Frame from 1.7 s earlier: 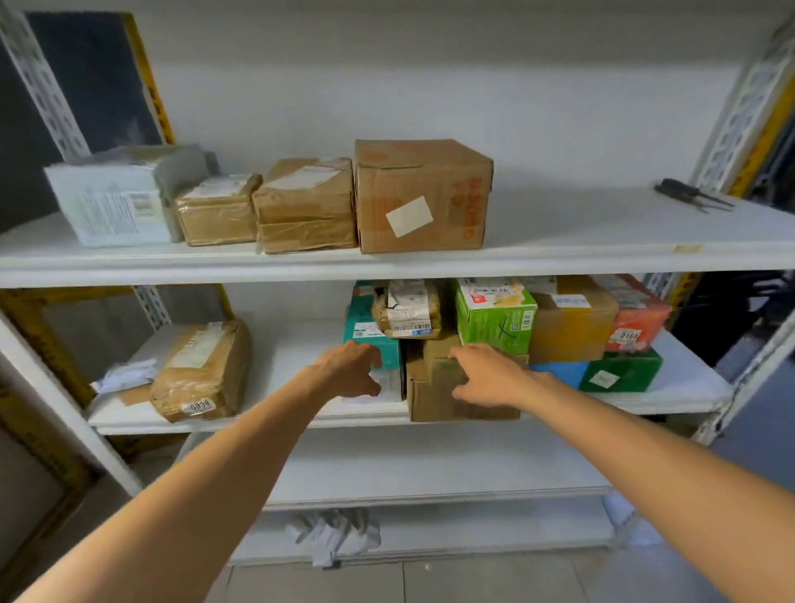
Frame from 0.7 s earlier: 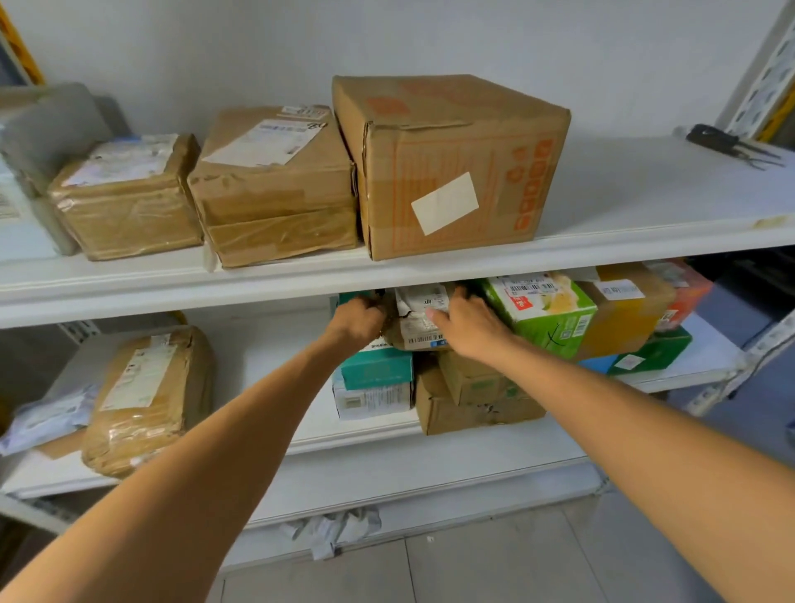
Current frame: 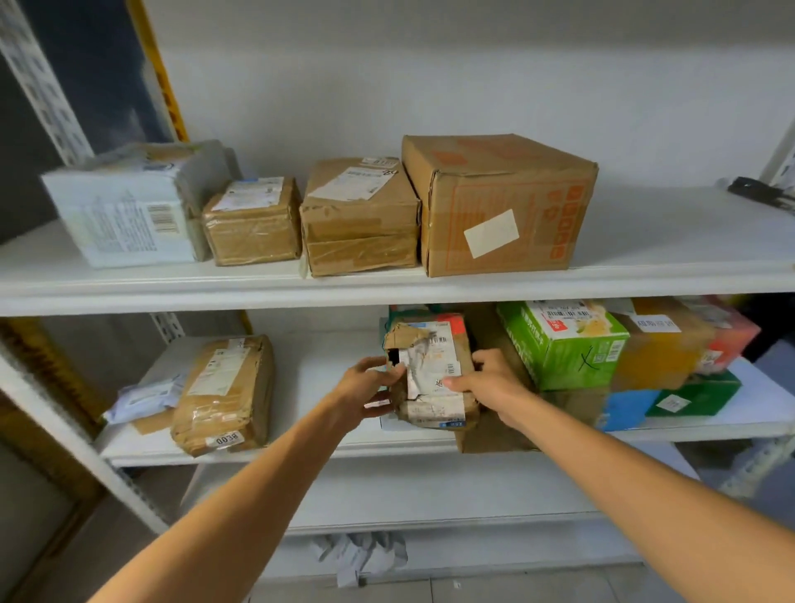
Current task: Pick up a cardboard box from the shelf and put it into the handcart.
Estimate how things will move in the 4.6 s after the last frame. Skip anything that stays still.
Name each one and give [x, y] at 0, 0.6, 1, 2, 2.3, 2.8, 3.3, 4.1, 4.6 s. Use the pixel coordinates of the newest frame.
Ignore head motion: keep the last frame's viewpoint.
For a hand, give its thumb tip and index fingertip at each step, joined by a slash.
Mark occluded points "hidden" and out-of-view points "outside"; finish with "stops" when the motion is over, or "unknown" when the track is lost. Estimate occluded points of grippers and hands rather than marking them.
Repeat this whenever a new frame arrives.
small torn taped parcel: [431, 370] [407, 398] [423, 397] [338, 423] [300, 399] [211, 360] [205, 370] [211, 374] [211, 374]
teal box: [410, 313] [410, 313] [410, 313] [410, 313] [410, 313] [410, 313] [410, 313] [410, 313] [414, 348]
left hand: [406, 373]/[395, 365] [371, 443]/[372, 405] [401, 427]/[391, 373] [313, 400]/[307, 414] [280, 430]/[268, 414] [189, 375]/[170, 364] [189, 393]/[166, 370] [369, 393]/[373, 363] [407, 352]/[387, 341]
right hand: [444, 386]/[461, 363] [444, 431]/[451, 400] [463, 402]/[454, 391] [350, 400]/[370, 416] [322, 427]/[334, 415] [228, 377]/[238, 364] [214, 378]/[231, 381] [437, 411]/[440, 385] [426, 357]/[440, 350]

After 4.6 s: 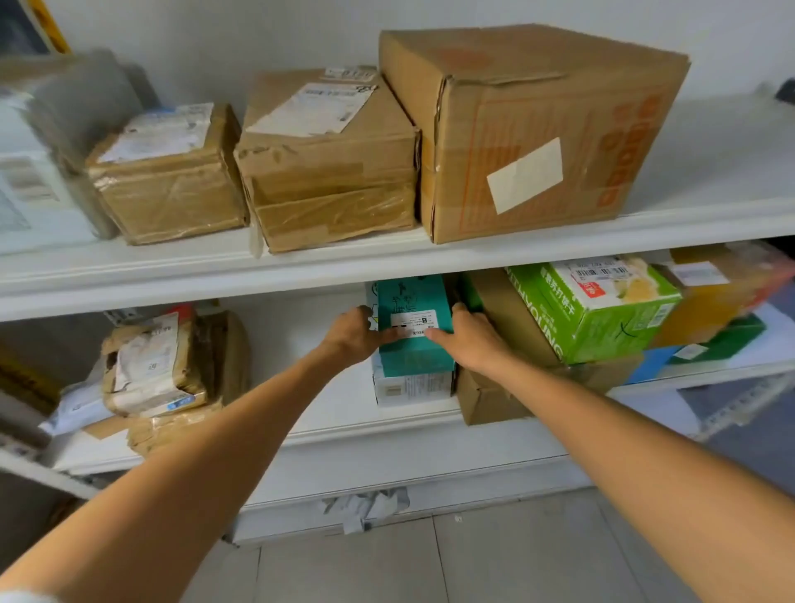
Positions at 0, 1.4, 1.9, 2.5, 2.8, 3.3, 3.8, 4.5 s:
teal box: [414, 326] [403, 415] [528, 510] outside hidden hidden hidden hidden
left hand: [404, 329]/[377, 314] [376, 467]/[366, 401] [499, 564]/[484, 483] outside outside unknown
right hand: [427, 331]/[442, 321] [408, 486]/[437, 401] outside/[587, 506] outside unknown

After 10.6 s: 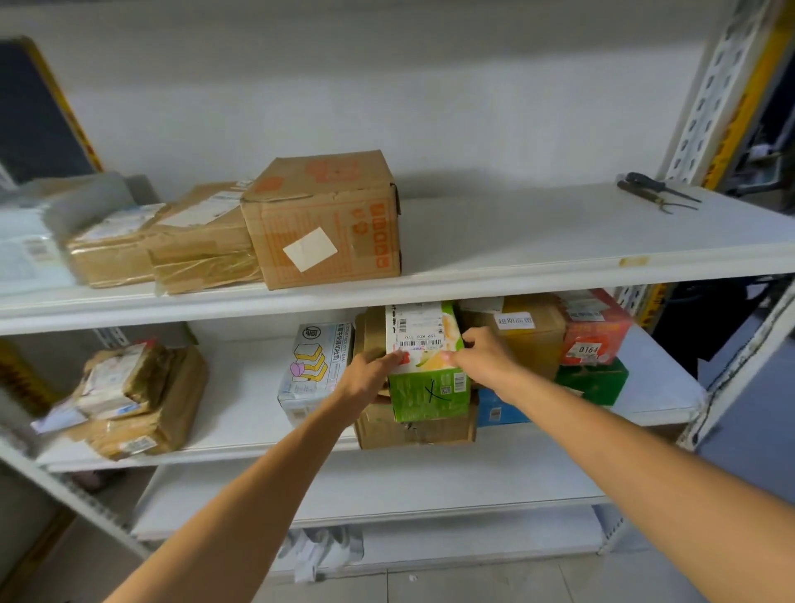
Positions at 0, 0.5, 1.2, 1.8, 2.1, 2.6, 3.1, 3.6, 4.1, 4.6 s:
green and white biscuit box: [427, 361] [429, 369] [462, 380] outside hidden hidden hidden hidden hidden hidden
left hand: [403, 354]/[404, 361] [407, 401]/[373, 355] [427, 431]/[433, 366] outside unknown
right hand: [439, 356]/[450, 347] [439, 399]/[457, 342] [471, 455]/[480, 371] outside unknown

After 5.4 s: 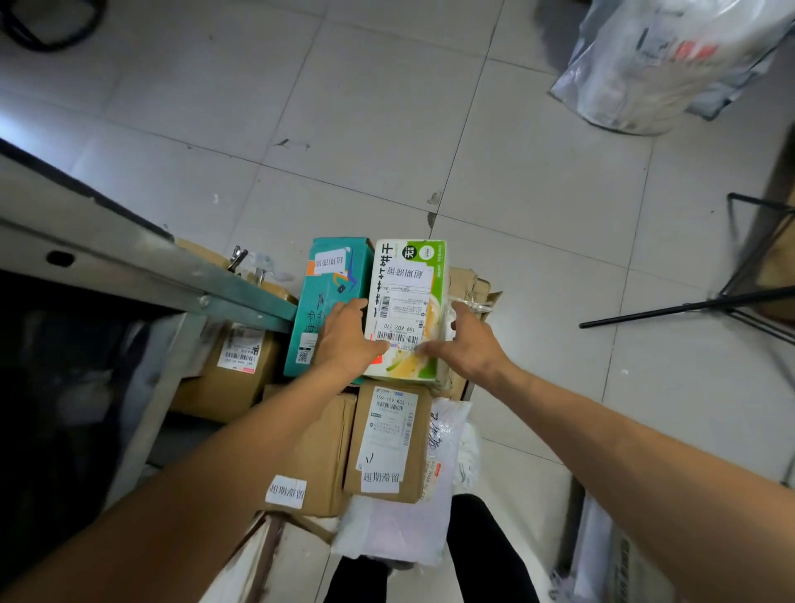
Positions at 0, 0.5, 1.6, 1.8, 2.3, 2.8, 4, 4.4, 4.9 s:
left hand: [387, 344]/[368, 303] [410, 359]/[416, 299] unknown
right hand: [420, 348]/[444, 312] [513, 385]/[511, 304] unknown

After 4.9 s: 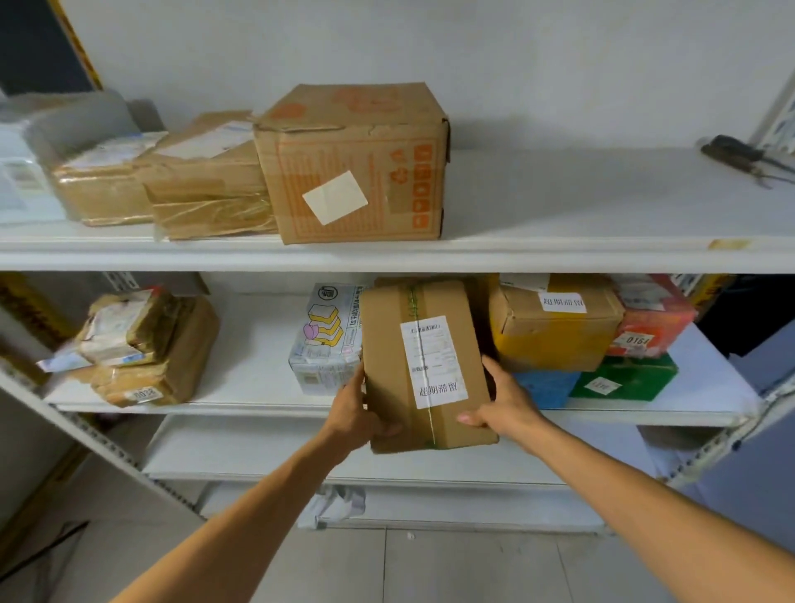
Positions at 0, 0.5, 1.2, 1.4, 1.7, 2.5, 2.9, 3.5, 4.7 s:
flat brown box with green-printed tape: [426, 364] [418, 386] [707, 554] outside outside hidden hidden hidden hidden
left hand: [394, 435]/[376, 363] [372, 470]/[353, 377] outside/[646, 496] outside outside unknown
right hand: [462, 420]/[482, 355] [446, 468]/[472, 373] outside outside unknown

